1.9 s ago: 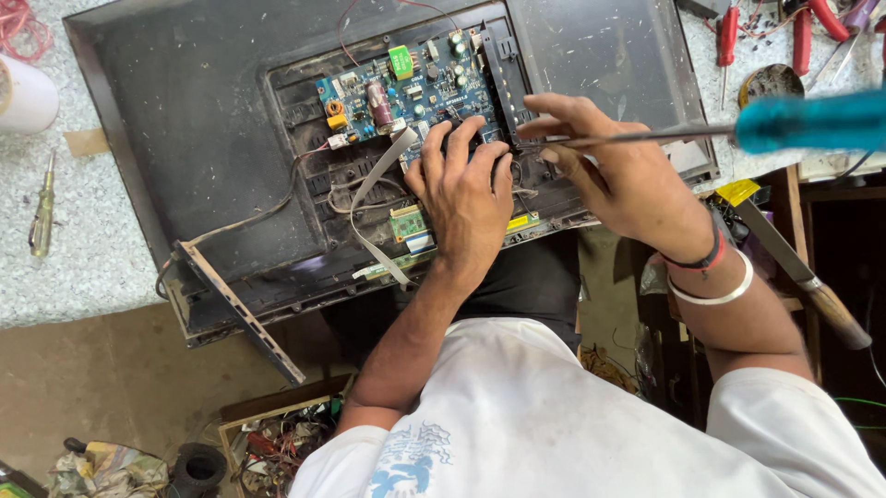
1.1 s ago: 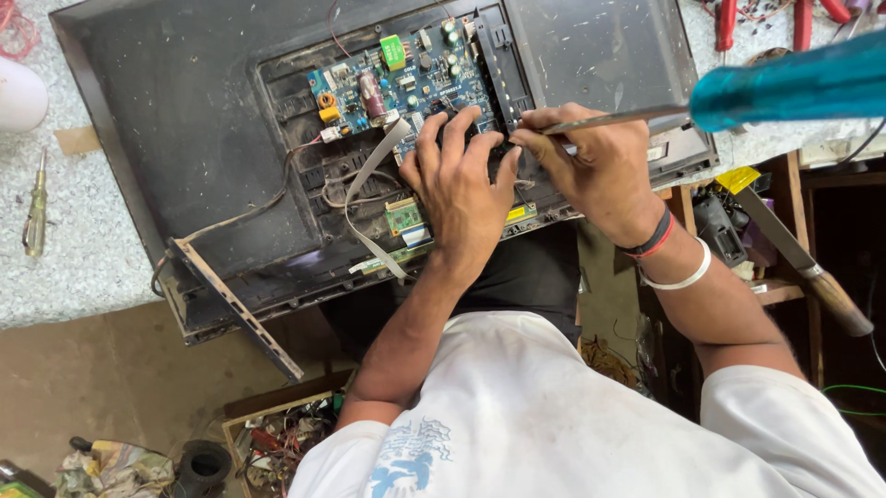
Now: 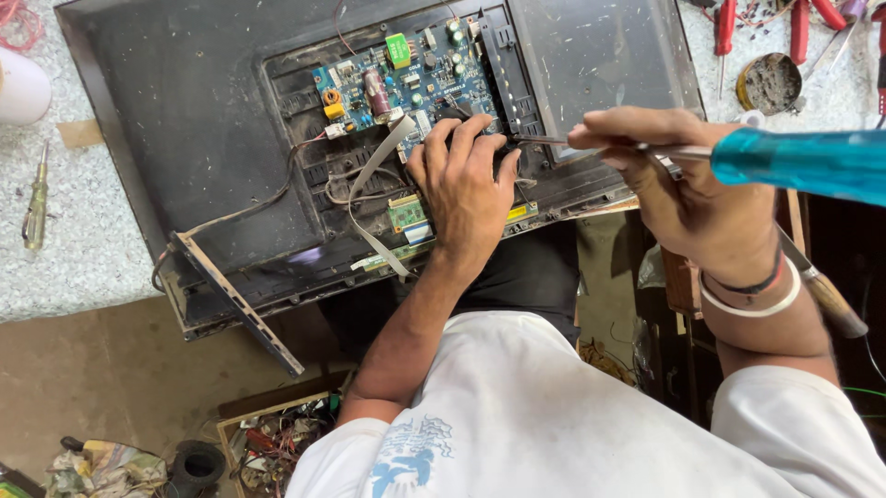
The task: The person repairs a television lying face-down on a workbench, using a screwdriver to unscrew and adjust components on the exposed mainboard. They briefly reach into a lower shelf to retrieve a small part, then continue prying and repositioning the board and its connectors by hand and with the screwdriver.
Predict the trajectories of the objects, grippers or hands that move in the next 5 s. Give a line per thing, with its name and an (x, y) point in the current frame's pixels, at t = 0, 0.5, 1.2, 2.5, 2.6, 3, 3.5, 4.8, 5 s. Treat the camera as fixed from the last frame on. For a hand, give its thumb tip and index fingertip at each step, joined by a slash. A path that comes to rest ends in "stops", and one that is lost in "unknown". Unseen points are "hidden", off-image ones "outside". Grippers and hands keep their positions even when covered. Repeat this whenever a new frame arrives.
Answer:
long screwdriver with teal handle: (703, 152) (701, 114) hidden outside outside (688, 41) (685, 43) (671, 53) (665, 43)
blue TV mainboard: (413, 90) (414, 90) (412, 90) (447, 89) (447, 89) (410, 91) stops
left hand: (516, 157)/(500, 142) (512, 158)/(503, 140) (504, 155)/(503, 142) (452, 154)/(411, 35) (475, 145)/outside (494, 160)/(467, 2) (498, 160)/(466, 6) stops
right hand: (628, 137)/(613, 114) (579, 120)/(570, 112) (760, 22)/(761, 26) outside outside outside/(744, 3) (720, 56)/(676, 35) (718, 88)/(689, 48) (693, 95)/(678, 57)

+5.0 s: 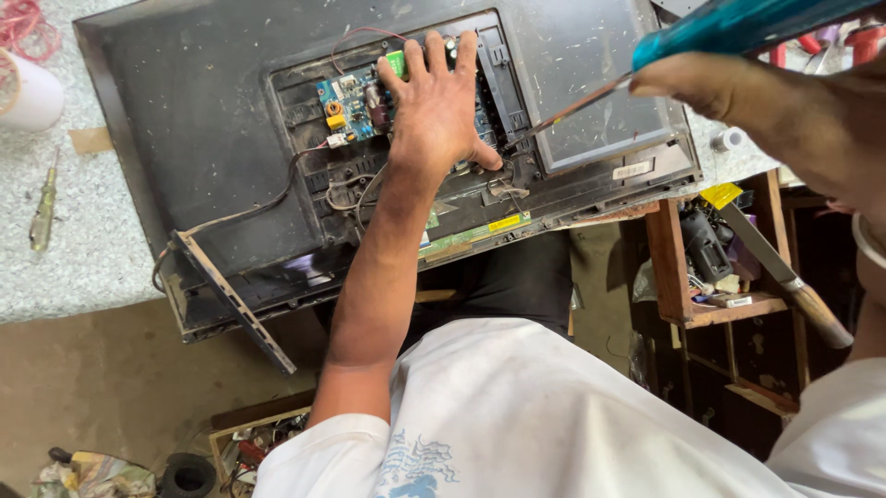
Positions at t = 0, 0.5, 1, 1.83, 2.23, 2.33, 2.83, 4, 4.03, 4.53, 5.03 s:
long screwdriver with teal handle: (644, 64) outside (747, 56) hidden hidden hidden hidden hidden hidden hidden hidden
blue TV mainboard: (407, 102) (404, 112) (427, 119) stops
left hand: (494, 168)/(461, 31) (485, 169)/(455, 33) (627, 203)/(642, 150) outside outside/(762, 493) outside/(754, 489) (756, 490)/(760, 487) (759, 494)/(754, 491) (758, 494)/(752, 491) (758, 490)/(744, 483) (756, 487)/(742, 480)
right hand: (670, 111)/(656, 77) (860, 56)/outside (739, 121)/(754, 102) outside outside outside outside outside outside outside outside

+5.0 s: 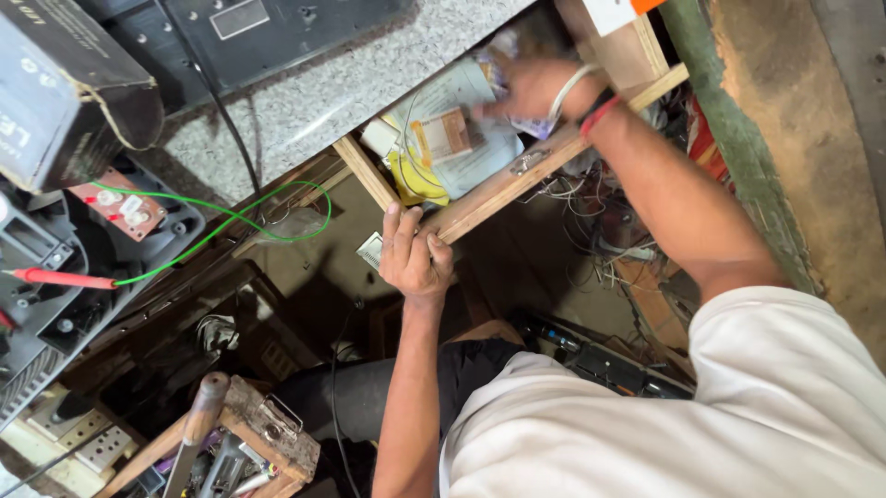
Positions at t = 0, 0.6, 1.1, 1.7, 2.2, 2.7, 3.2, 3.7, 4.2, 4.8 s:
light wooden drawer with lock: (505, 125) (509, 114) (449, 108) hidden hidden hidden hidden hidden hidden hidden
purple banknotes: (519, 108) (504, 96) hidden hidden hidden hidden hidden hidden hidden hidden
left hand: (429, 229)/(432, 226) (428, 225)/(428, 226) (409, 243)/(389, 233) outside outside outside outside outside outside outside
right hand: (474, 113)/(484, 35) (476, 154)/(509, 155) (504, 53)/(520, 50) (352, 483)/(350, 476) outside outside outside unknown

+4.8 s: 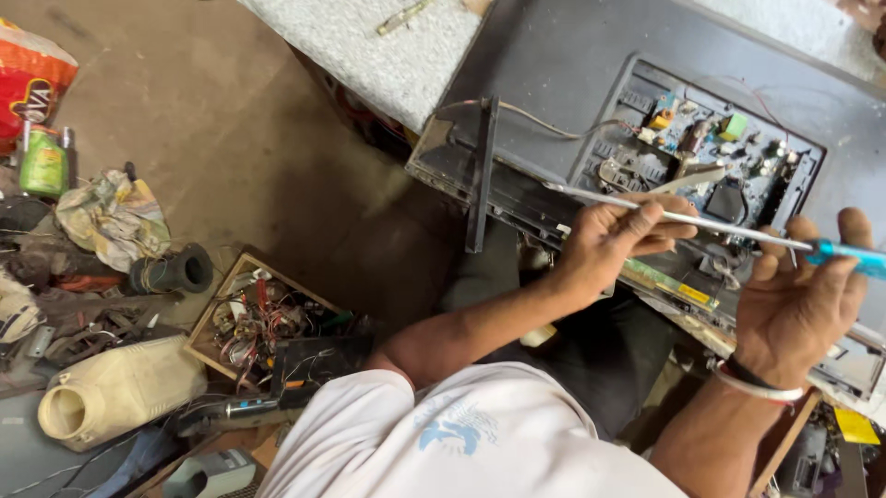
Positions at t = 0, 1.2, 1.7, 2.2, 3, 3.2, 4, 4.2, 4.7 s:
long screwdriver with teal handle: (748, 234) (743, 191) (792, 274) (822, 337) (839, 349) (846, 342) (882, 264) (870, 259) (867, 248)
small screw: hidden hidden (586, 215) (636, 247) (640, 267) (642, 264) (688, 220) stops
left hand: (663, 218)/(688, 217) (475, 19)/(467, 17) (583, 191)/(584, 177) (625, 245)/(627, 236) (632, 268)/(637, 259) (639, 269)/(644, 250) (652, 235)/(677, 179) (647, 234)/(666, 189) (646, 235)/(662, 194)
right hand: (844, 275)/(839, 245) (844, 225)/(820, 215) outside/(867, 290) outside (872, 362)/(868, 352) (880, 352)/(872, 350) outside outside outside

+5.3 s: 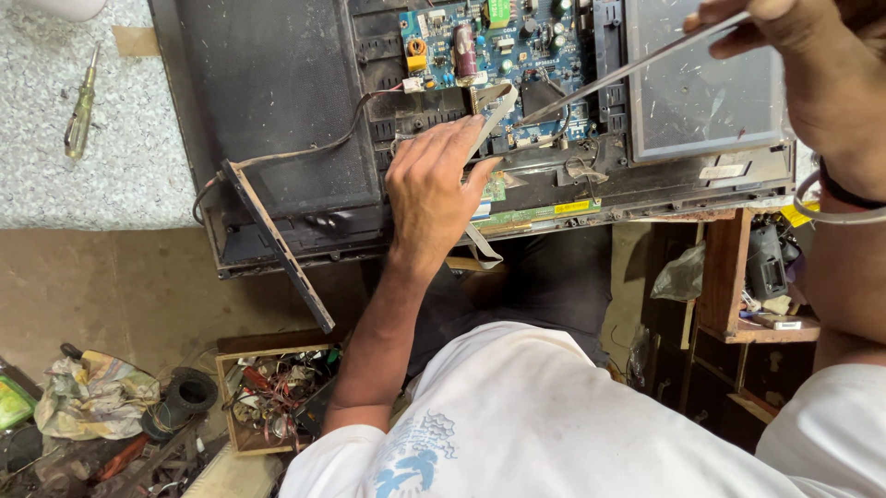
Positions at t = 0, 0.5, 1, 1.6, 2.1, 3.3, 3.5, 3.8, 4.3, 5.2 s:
long screwdriver with teal handle: (685, 41) (589, 42) (569, 47) (596, 45) (627, 47) (714, 55) (752, 42) (732, 40) (732, 39) hidden
grey ribbon cable: (485, 130) (486, 126) (485, 124) (483, 124) (487, 113) (474, 228) (476, 230) stops
small screw: (522, 122) (508, 139) (511, 144) (516, 141) (510, 150) (514, 122) (511, 121) (508, 124) (508, 121) (510, 108)
left hand: (493, 164)/(477, 118) (496, 161)/(479, 116) (496, 157)/(477, 114) (498, 160)/(477, 113) (506, 145)/(497, 111) (516, 147)/(503, 117) (516, 131)/(502, 113) (514, 127)/(503, 112) (512, 128)/(508, 108) (523, 134)/(505, 107)
right hand: (773, 14)/(721, 23) (612, 9)/(607, 9) (548, 58)/(586, 50) (580, 43)/(625, 26) (593, 55)/(603, 58) (616, 88)/(625, 87) (672, 60)/(680, 67) (711, 52)/(715, 61) (705, 39)/(714, 53) unknown

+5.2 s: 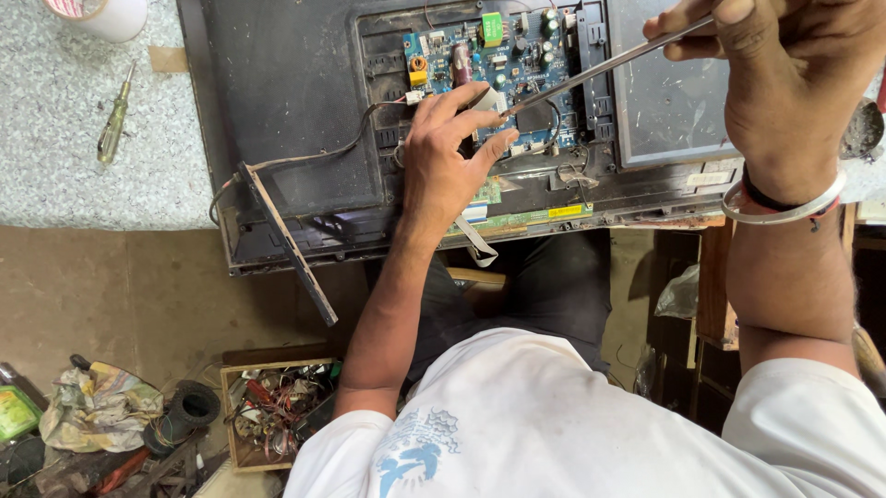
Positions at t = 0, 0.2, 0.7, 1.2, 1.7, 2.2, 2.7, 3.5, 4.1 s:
grey ribbon cable: (472, 235) (471, 234) (471, 235) (469, 234) (475, 239) (446, 171) stops
left hand: (515, 139)/(498, 116) (513, 135)/(500, 110) (507, 131)/(498, 112) (506, 131)/(498, 113) (498, 130)/(492, 122) (421, 100)/(404, 62) (441, 111)/outside (447, 103)/outside (443, 121)/(398, 4)

